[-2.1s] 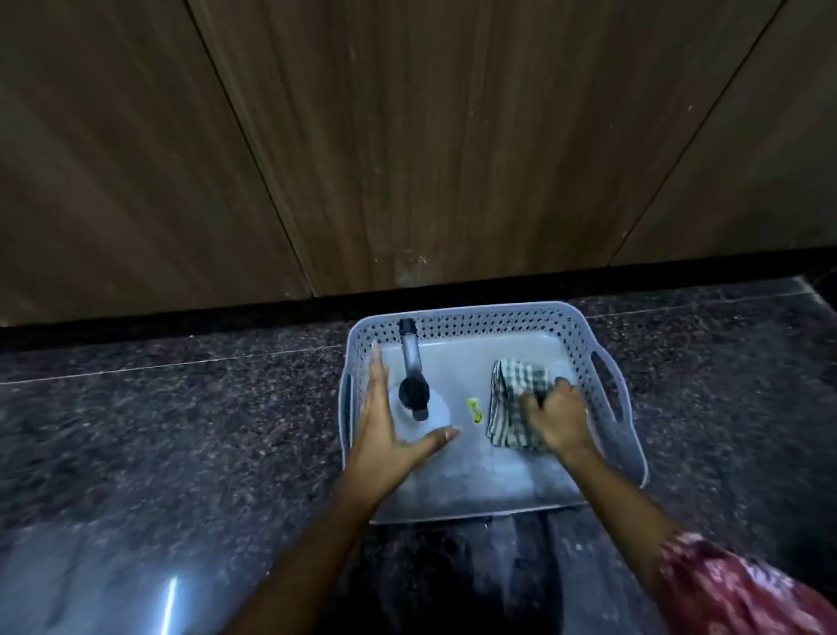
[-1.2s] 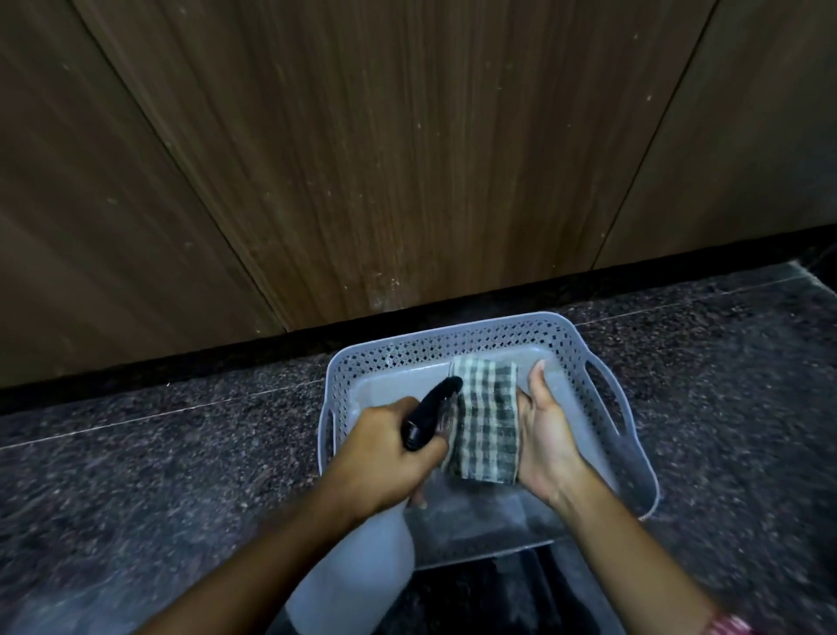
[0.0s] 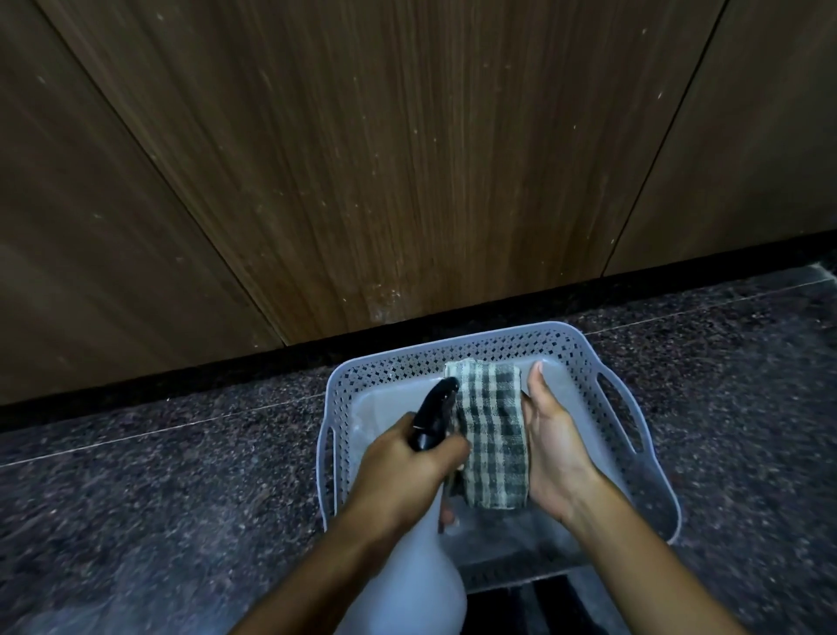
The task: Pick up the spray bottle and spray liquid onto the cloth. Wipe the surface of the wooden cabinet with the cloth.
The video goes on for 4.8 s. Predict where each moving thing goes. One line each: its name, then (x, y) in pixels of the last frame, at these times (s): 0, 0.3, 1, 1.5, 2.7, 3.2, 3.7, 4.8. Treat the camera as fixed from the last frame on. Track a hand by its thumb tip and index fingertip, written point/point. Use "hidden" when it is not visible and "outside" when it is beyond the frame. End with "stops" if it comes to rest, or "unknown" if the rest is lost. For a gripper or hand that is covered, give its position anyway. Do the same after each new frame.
white spray bottle with black nozzle: (416, 543) (423, 551) (448, 547) (456, 544) (435, 439) (447, 458) hidden hidden
green and white checkered cloth: (490, 433) (491, 431) (488, 432) (496, 438) (577, 466) (753, 550) hidden hidden
left hand: (460, 438)/(455, 446) (470, 446)/(460, 449) (481, 441)/(479, 462) (489, 444)/(486, 457) (429, 393)/(429, 369) unknown
right hand: (530, 361)/(463, 384) (531, 359)/(463, 384) (521, 356)/(454, 386) (526, 361)/(457, 397) (617, 412)/(565, 418) (791, 458)/(674, 449) unknown

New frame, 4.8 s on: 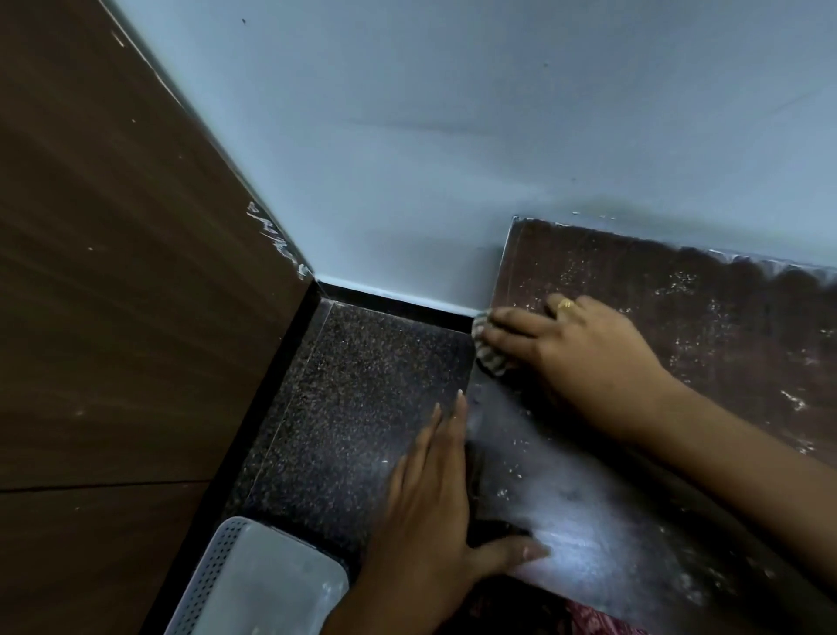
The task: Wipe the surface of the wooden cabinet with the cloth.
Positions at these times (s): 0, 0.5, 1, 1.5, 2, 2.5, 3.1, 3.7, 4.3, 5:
green and white checkered cloth: (492, 346) (513, 232) (502, 468) (514, 340) (542, 285) (539, 549) (578, 243) (579, 552) (606, 244) (613, 593)
left hand: (553, 554)/(459, 392) (501, 429)/(472, 363) (446, 389)/(467, 337) (523, 413)/(498, 348) (504, 407)/(491, 348) (517, 414)/(509, 354) (549, 420)/(535, 362) (556, 422)/(539, 366) (567, 431)/(545, 371) (577, 438)/(552, 376)
right hand: (519, 357)/(468, 320) (532, 233)/(512, 204) (500, 514)/(476, 486) (535, 366)/(506, 317) (552, 300)/(542, 253) (572, 587)/(529, 544) (597, 239)/(593, 218) (613, 567)/(563, 544) (630, 236)/(627, 224) (648, 623)/(600, 581)

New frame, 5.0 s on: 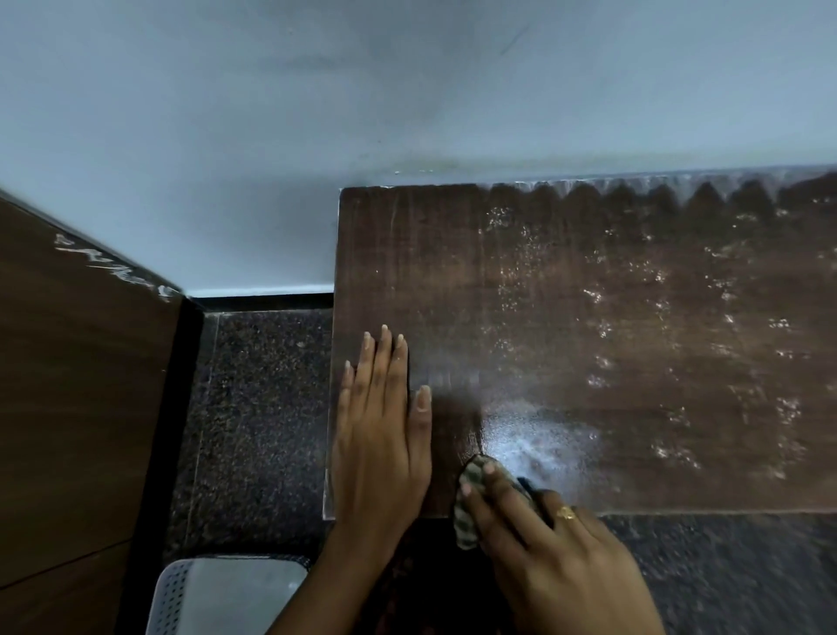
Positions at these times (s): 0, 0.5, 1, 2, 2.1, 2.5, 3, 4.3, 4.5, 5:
green and white checkered cloth: (481, 500) (472, 248) (485, 258) (502, 231) (504, 198) (534, 316) (604, 461) (641, 482) (642, 433) (580, 207)
left hand: (424, 384)/(402, 334) (476, 386)/(439, 327) (463, 362)/(455, 312) (509, 347)/(477, 293) (512, 346)/(480, 293) (509, 357)/(491, 303) (546, 352)/(527, 299) (613, 419)/(593, 353) (622, 400)/(606, 332) (635, 346)/(598, 284)
right hand: (504, 513)/(475, 494) (477, 245)/(474, 225) (496, 268)/(492, 238) (520, 215)/(515, 201) (526, 184)/(521, 178) (549, 344)/(541, 298) (635, 487)/(592, 450) (670, 557)/(658, 494) (672, 491)/(662, 439) (612, 190)/(599, 183)

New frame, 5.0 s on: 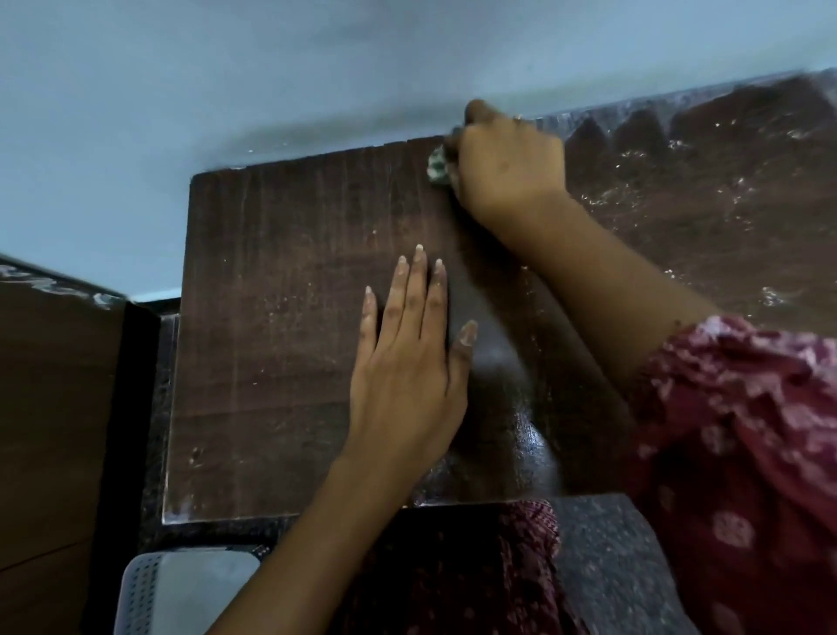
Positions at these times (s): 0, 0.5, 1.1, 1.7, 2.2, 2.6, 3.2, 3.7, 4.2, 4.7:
green and white checkered cloth: (441, 165) (484, 250) (564, 448) (495, 142) (547, 339) (606, 471) (544, 190) (568, 197) (656, 465) (618, 259)
left hand: (468, 318)/(435, 251) (466, 316)/(443, 257) (506, 336)/(471, 261) (509, 343)/(477, 266) (509, 333)/(473, 248) (562, 358)/(490, 262) (582, 419)/(547, 259) (585, 423)/(548, 261) (623, 477)/(569, 294) (643, 430)/(581, 254)
right hand: (465, 141)/(461, 134) (497, 263)/(495, 223) (588, 475)/(559, 442) (521, 121)/(507, 111) (559, 389)/(554, 341) (644, 532)/(610, 473) (563, 175)/(560, 163) (591, 188)/(580, 170) (673, 520)/(660, 473) (634, 251)/(622, 232)

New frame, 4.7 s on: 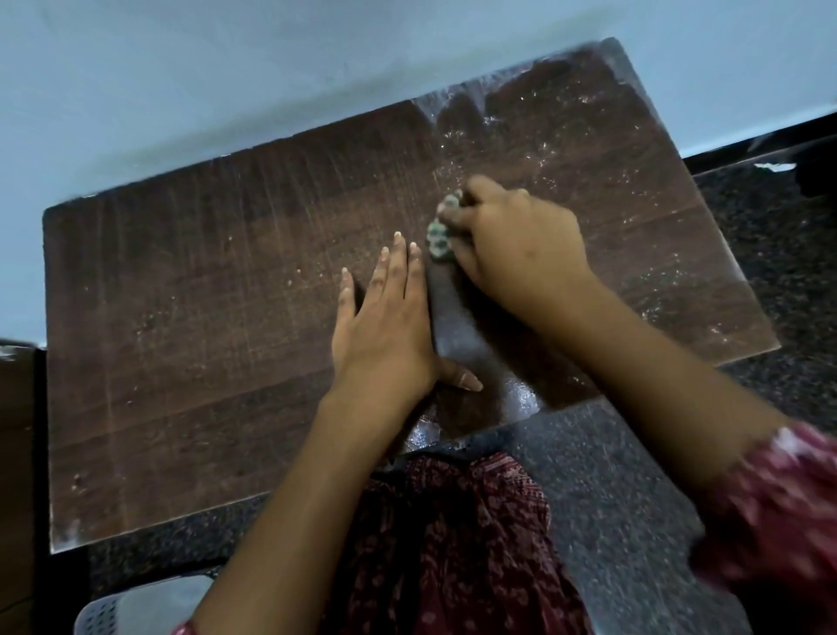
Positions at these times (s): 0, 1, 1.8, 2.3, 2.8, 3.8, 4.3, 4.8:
green and white checkered cloth: (443, 230) (521, 383) (444, 103) (531, 265) (598, 347) (554, 202) (638, 350) (535, 136)
left hand: (484, 377)/(411, 230) (519, 410)/(464, 260) (522, 371)/(462, 232) (522, 364)/(466, 232) (570, 372)/(511, 222) (559, 361)/(510, 220) (624, 376)/(562, 220) (620, 378)/(569, 218)
right hand: (449, 221)/(445, 205) (546, 431)/(530, 385) (467, 74)/(464, 64) (550, 287)/(542, 247) (616, 391)/(608, 339) (563, 210)/(557, 181) (651, 382)/(642, 351) (558, 115)/(551, 104)

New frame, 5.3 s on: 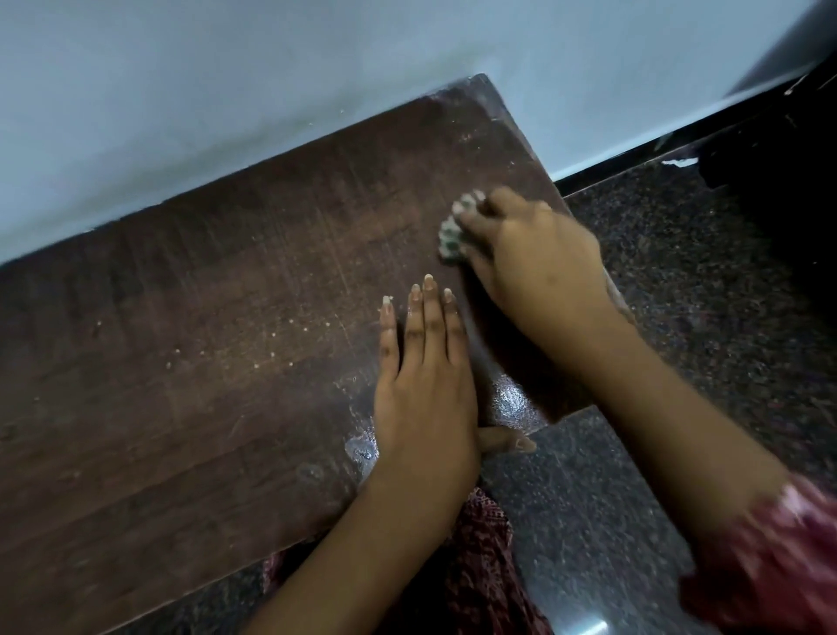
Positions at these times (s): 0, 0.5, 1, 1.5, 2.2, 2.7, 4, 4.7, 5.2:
green and white checkered cloth: (458, 228) (572, 375) (570, 260) (453, 90) (490, 141) (468, 217) (321, 269) (456, 309) (309, 323)
left hand: (539, 427)/(444, 269) (600, 409)/(509, 254) (596, 420)/(490, 257) (543, 407)/(505, 306) (487, 164)/(462, 109) (465, 227)/(454, 168) (321, 327)/(316, 279) (481, 392)/(442, 332) (306, 402)/(307, 352)
right hand: (463, 232)/(460, 205) (585, 406)/(579, 370) (578, 278)/(582, 247) (471, 85)/(467, 75) (479, 167)/(483, 114) (461, 259)/(462, 192) (335, 332)/(340, 268) (455, 384)/(471, 330) (315, 385)/(338, 328)

